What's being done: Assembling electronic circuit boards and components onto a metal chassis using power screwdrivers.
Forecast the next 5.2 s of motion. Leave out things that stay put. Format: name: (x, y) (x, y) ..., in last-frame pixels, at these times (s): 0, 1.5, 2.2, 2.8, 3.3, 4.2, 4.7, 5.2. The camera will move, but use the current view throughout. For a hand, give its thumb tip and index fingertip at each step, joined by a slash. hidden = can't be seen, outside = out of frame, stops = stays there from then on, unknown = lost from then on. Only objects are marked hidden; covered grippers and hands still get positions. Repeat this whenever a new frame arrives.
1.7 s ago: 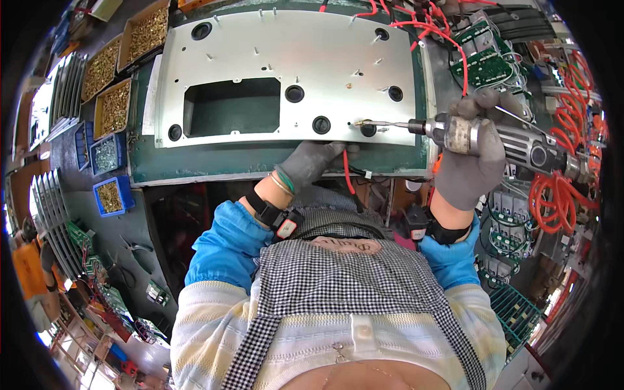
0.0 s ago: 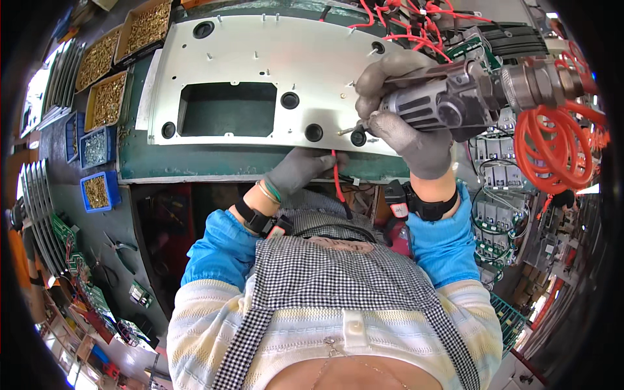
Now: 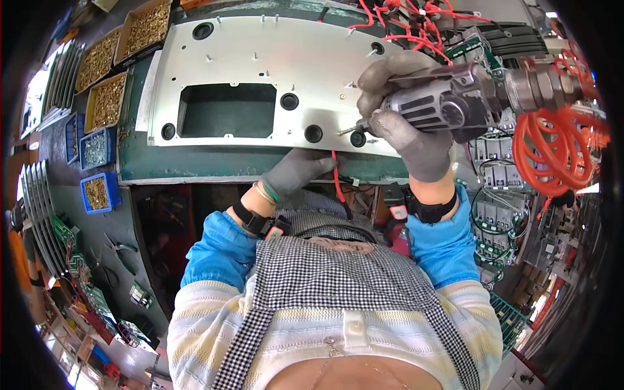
silver pneumatic screwdriver: (450, 101) (439, 63) (435, 63) (440, 72) (433, 64) (453, 76) (441, 85) (440, 71)
left hand: (336, 160)/(339, 152) (355, 161)/(355, 141) (106, 149)/(97, 143) (102, 144)/(104, 143) (87, 161)/(96, 149) unknown
right hand: (376, 117)/(381, 77) (430, 55)/(404, 23) (415, 71)/(414, 30) (411, 72)/(417, 34) (398, 74)/(404, 27) (404, 63)/(409, 44) (395, 77)/(414, 48) (390, 65)/(408, 41)

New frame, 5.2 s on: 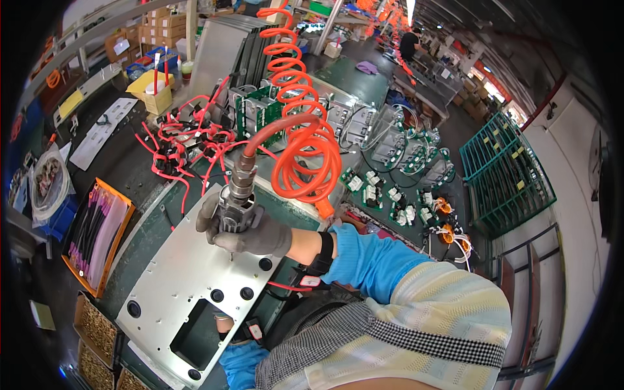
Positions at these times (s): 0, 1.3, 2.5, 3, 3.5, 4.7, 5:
silver pneumatic screwdriver: (236, 207) (203, 219) (297, 227) (283, 234) (266, 221) (255, 237) (255, 247)
right hand: (219, 244)/(207, 220) (201, 248)/(196, 237) (281, 241)/(261, 218) (273, 247)/(244, 231) (255, 236)/(227, 218) (245, 265)/(228, 252) (246, 279)/(231, 268)

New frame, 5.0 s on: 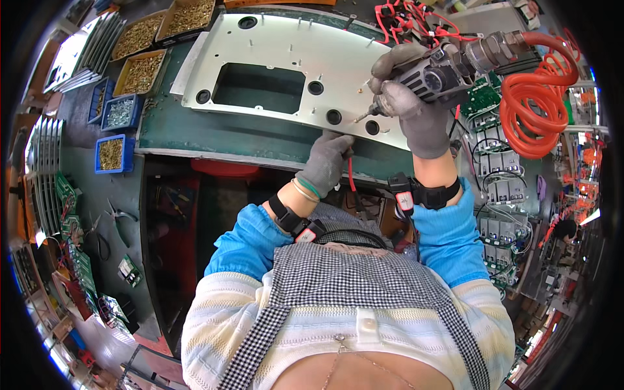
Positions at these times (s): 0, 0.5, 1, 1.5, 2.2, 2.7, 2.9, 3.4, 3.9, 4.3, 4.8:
silver pneumatic screwdriver: (431, 80) (435, 72) (442, 74) (442, 80) (464, 77) (488, 75) (468, 114) hidden hidden hidden hidden
large green circuit board with wires: hidden hidden (71, 229) (71, 229) (73, 228) (68, 151) (138, 90) (263, 79) (262, 79) (259, 89) (260, 91)
left hand: (350, 149)/(353, 138) (333, 138)/(338, 135) (210, 153)/(210, 140) (112, 119)/(118, 119) (83, 218)/(86, 226) (45, 190)/(55, 183) (77, 121)/(90, 124) (219, 42)/(227, 48) (220, 43)/(224, 53) (233, 55)/(229, 51) (144, 270)/(124, 281)
right hand: (387, 85)/(392, 65) (401, 75)/(405, 46) (414, 82)/(412, 48) (421, 84)/(422, 54) (464, 84)/(474, 58) (467, 78)/(473, 70) (451, 122)/(458, 118) (439, 129)/(448, 127) (428, 96)/(413, 106) (454, 91)/(457, 85) (393, 28)/(391, 19)

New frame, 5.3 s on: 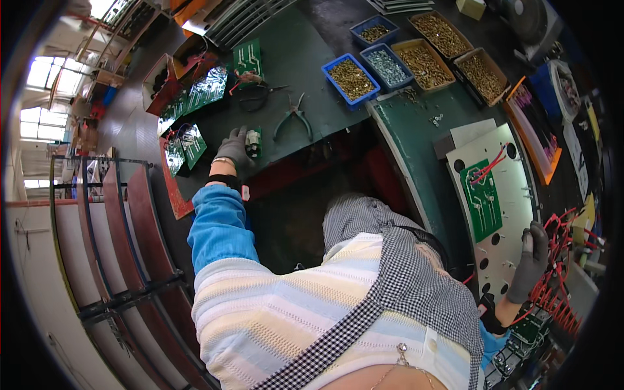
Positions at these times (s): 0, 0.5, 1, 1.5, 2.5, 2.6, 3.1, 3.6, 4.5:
small green circuit board with relays: (253, 142) (259, 108) (533, 212) (515, 178) (513, 182) (513, 182) (514, 184) (517, 180) (517, 180)
left hand: (251, 163)/(245, 126) (257, 110)/(265, 107) (503, 223)/(544, 174) (491, 168)/(525, 157) (498, 177)/(527, 164) (499, 176)/(526, 162) (499, 179)/(527, 159) (372, 82)/(364, 65) (339, 77)/(338, 73)
right hand: (529, 239)/(530, 229) (503, 248)/(507, 240) (535, 226)/(531, 212) (524, 186)/(518, 179) (511, 199)/(513, 195) (511, 200)/(513, 195) (515, 207)/(516, 203) (523, 275)/(527, 268) (463, 344)/(476, 346)

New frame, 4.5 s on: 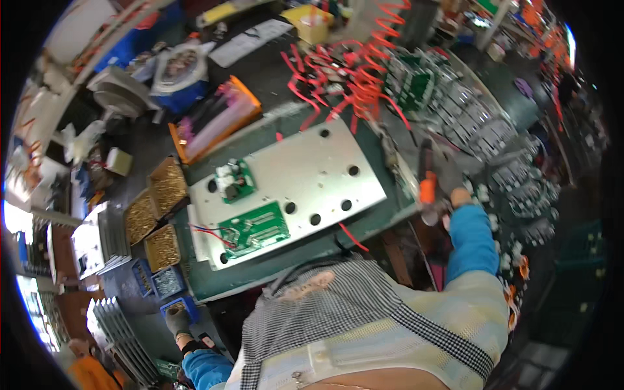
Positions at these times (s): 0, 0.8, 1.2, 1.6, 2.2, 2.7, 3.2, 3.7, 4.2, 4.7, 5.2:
orange electric screwdriver: (427, 176) (411, 171) (476, 138) (402, 153) (375, 172) (363, 148) (314, 140) (282, 138) (257, 139) (216, 189) (226, 198)
large green circuit board with wires: (253, 230) (253, 230) (253, 230) (253, 230) (253, 230) (253, 230) (259, 227) (263, 228) (261, 229) (266, 225) (266, 225)
left hand: (181, 312)/(178, 310) (174, 317)/(175, 316) (138, 298)/(139, 292) (256, 230)/(267, 218) (254, 220)/(270, 220) (253, 221)/(271, 217) (228, 234)/(223, 227) (222, 226)/(227, 225) (217, 243)/(221, 236) (219, 260)/(232, 255) (220, 263)/(235, 249)
right hand: (438, 170)/(440, 153) (418, 162)/(414, 153) (450, 149)/(446, 102) (375, 188)/(370, 95) (336, 200)/(322, 181) (343, 149)/(341, 112) (279, 159)/(284, 133) (254, 171)/(260, 158) (238, 178)/(243, 164) (206, 204)/(189, 162) (212, 212)/(200, 166)

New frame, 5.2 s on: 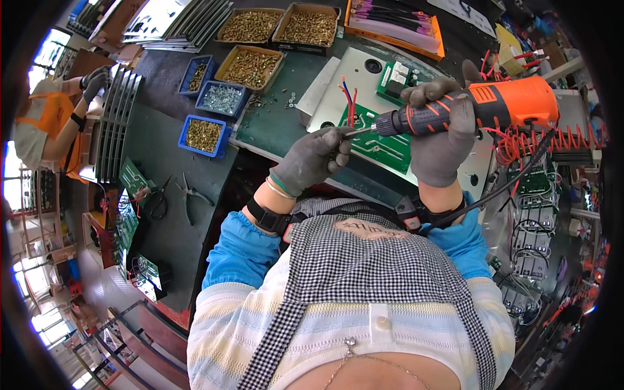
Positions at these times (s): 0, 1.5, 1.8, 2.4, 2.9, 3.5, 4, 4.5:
orange electric screwdriver: (473, 108) (446, 103) (430, 100) (392, 99) (448, 93) (465, 107) (451, 97) (426, 99)
left hand: (334, 130)/(352, 133) (331, 149)/(337, 139) (322, 154)/(329, 149) (323, 148)/(332, 147) (331, 155)/(338, 145) (346, 155)/(345, 144) (341, 152)/(338, 135) (356, 107)/(355, 108)
right hand: (460, 102)/(465, 61) (423, 94)/(441, 61) (396, 98)/(422, 61) (338, 118)/(355, 61) (429, 91)/(436, 42) (461, 105)/(450, 61) (429, 89)/(445, 57) (384, 101)/(412, 59)

